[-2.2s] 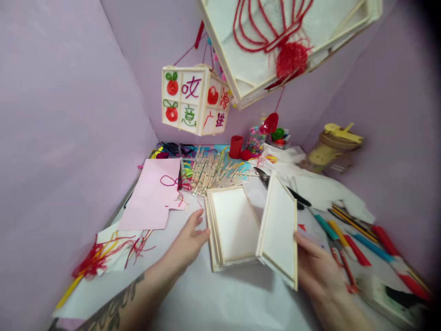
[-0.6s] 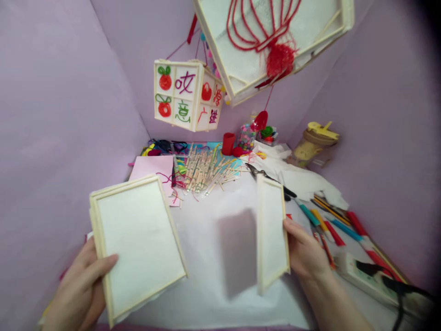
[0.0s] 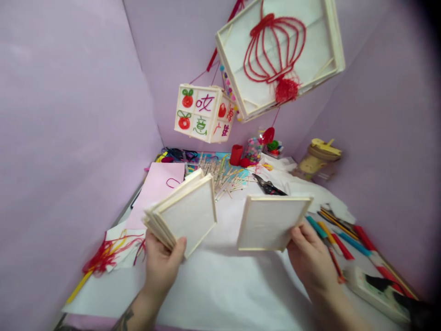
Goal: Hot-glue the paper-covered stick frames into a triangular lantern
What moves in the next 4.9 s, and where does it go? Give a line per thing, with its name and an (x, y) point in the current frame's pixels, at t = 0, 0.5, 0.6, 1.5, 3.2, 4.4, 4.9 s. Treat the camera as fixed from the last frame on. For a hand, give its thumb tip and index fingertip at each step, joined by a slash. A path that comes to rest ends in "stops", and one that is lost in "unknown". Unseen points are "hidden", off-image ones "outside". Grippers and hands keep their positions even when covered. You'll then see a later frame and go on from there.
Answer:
stack of paper-covered stick frames: (183, 213) (203, 220) (198, 217) (240, 231) (232, 232) (237, 229) (239, 233)
paper-covered stick frame: (271, 222) (259, 222) (260, 223) (245, 250) (236, 249) (245, 253) (296, 198)
left hand: (186, 236)/(167, 226) (200, 239)/(182, 225) (196, 233)/(181, 226) (222, 261)/(199, 215) (224, 250)/(209, 223) (185, 260)/(205, 217) (215, 241)/(209, 223)
right hand: (290, 227)/(284, 221) (274, 230)/(271, 219) (277, 229)/(272, 219) (258, 249)/(251, 224) unknown

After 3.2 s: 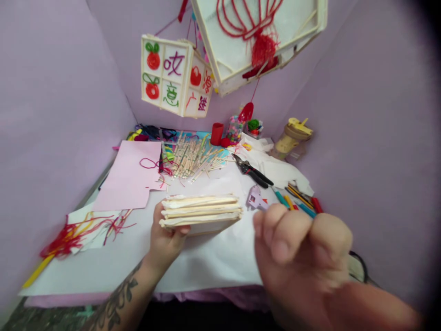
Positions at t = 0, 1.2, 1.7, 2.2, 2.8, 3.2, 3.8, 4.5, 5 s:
stack of paper-covered stick frames: (201, 209) (204, 205) (206, 209) (208, 203) (209, 208) (210, 211) (209, 211) (207, 211) (199, 183)
paper-covered stick frame: (202, 223) (209, 226) (262, 174) hidden hidden hidden hidden hidden (217, 215)
left hand: (187, 225)/(177, 201) (143, 237)/(174, 195) (181, 218)/(177, 201) (183, 218)/(172, 196) (184, 222)/(179, 198) (183, 222)/(180, 199) (184, 220)/(181, 201) (183, 221)/(181, 201) (180, 205)/(187, 198)

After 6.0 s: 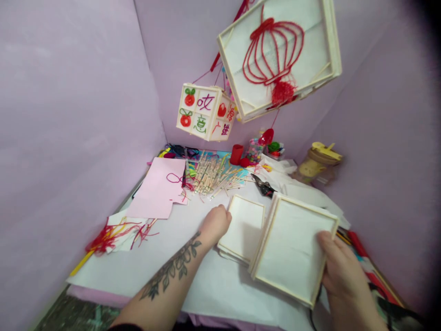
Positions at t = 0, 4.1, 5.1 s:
stack of paper-covered stick frames: (243, 227) (253, 242) (253, 242)
paper-covered stick frame: (294, 248) hidden (205, 219)
paper-covered stick frame: hidden (171, 213) (181, 225)
left hand: (228, 214)/(228, 217) (153, 203)/(161, 182) (190, 224)/(190, 219)

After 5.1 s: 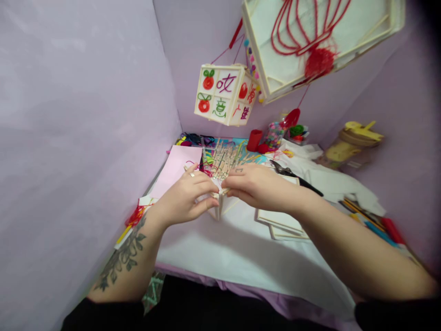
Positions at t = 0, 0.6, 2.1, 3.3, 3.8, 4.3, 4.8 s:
paper-covered stick frame: (231, 198) (232, 201) (234, 206) (285, 202) (289, 200) (287, 214) (287, 210)
paper-covered stick frame: (209, 202) (212, 203) (216, 201) (231, 193) (230, 198) (232, 225) (232, 212)
left hand: (217, 202)/(217, 197) (219, 197)/(220, 194) (222, 197)/(221, 198) (206, 172)/(202, 172) (212, 171)/(209, 176) (218, 188)/(214, 195) (215, 187)/(210, 189)
right hand: (226, 191)/(226, 193) (226, 191)/(225, 192) (225, 192)/(224, 193) (289, 183)/(288, 183) (296, 188)/(292, 185) (291, 188)/(282, 186) (400, 232)/(384, 227)

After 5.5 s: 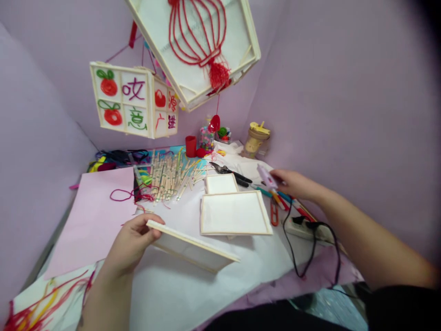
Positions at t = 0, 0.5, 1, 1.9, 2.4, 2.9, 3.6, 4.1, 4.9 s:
paper-covered stick frame: (193, 247) (188, 227) (194, 248) (191, 235) (188, 248) (188, 248) (189, 247) (187, 246) (186, 242)
lilac hot glue gun: (269, 179) (370, 127) (209, 209) (235, 204) (200, 219) (200, 219) (202, 219) (204, 219) (213, 218)
left hand: (164, 231)/(161, 227) (159, 219)/(156, 216) (166, 237)/(163, 231) (164, 226)/(159, 223) (170, 233)/(159, 231) (171, 235)/(159, 233) (170, 234)/(157, 232) (168, 232)/(155, 230) (164, 228)/(151, 227)
right hand: (276, 188)/(268, 181) (342, 147)/(314, 141) (209, 229)/(207, 227) (222, 220)/(219, 218) (189, 239)/(188, 235) (191, 238)/(191, 240) (194, 236)/(187, 230) (195, 237)/(187, 227) (207, 235)/(193, 222)

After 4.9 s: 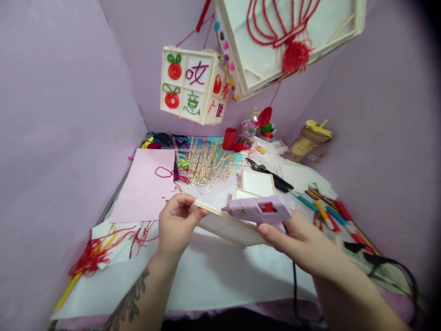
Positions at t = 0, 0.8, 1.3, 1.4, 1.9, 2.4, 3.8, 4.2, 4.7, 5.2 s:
paper-covered stick frame: (247, 195) (247, 195) (247, 195) (247, 195) (247, 195) (247, 195) (247, 195) (247, 195) (247, 195) (275, 212)
paper-covered stick frame: (226, 226) (226, 222) (224, 219) (225, 219) (224, 218) (221, 216) (219, 213) (220, 219) (222, 220) (235, 232)
lilac hot glue gun: (259, 211) (273, 212) (282, 214) (284, 214) (292, 217) (300, 219) (318, 234) (325, 205) (307, 199) (312, 198)
left hand: (207, 207)/(194, 203) (203, 204)/(191, 199) (201, 202)/(189, 197) (200, 201)/(188, 197) (199, 200)/(187, 196) (195, 198)/(183, 195) (194, 196)/(180, 192) (193, 195)/(180, 192) (194, 196)/(183, 193) (204, 205)/(192, 200)
right hand: (255, 225)/(238, 208) (269, 225)/(254, 217) (278, 225)/(268, 224) (281, 225)/(269, 222) (287, 229)/(280, 231) (295, 228)/(295, 236) (318, 241)/(315, 248) (329, 216)/(330, 205) (313, 211)/(316, 201) (270, 199)/(266, 195)

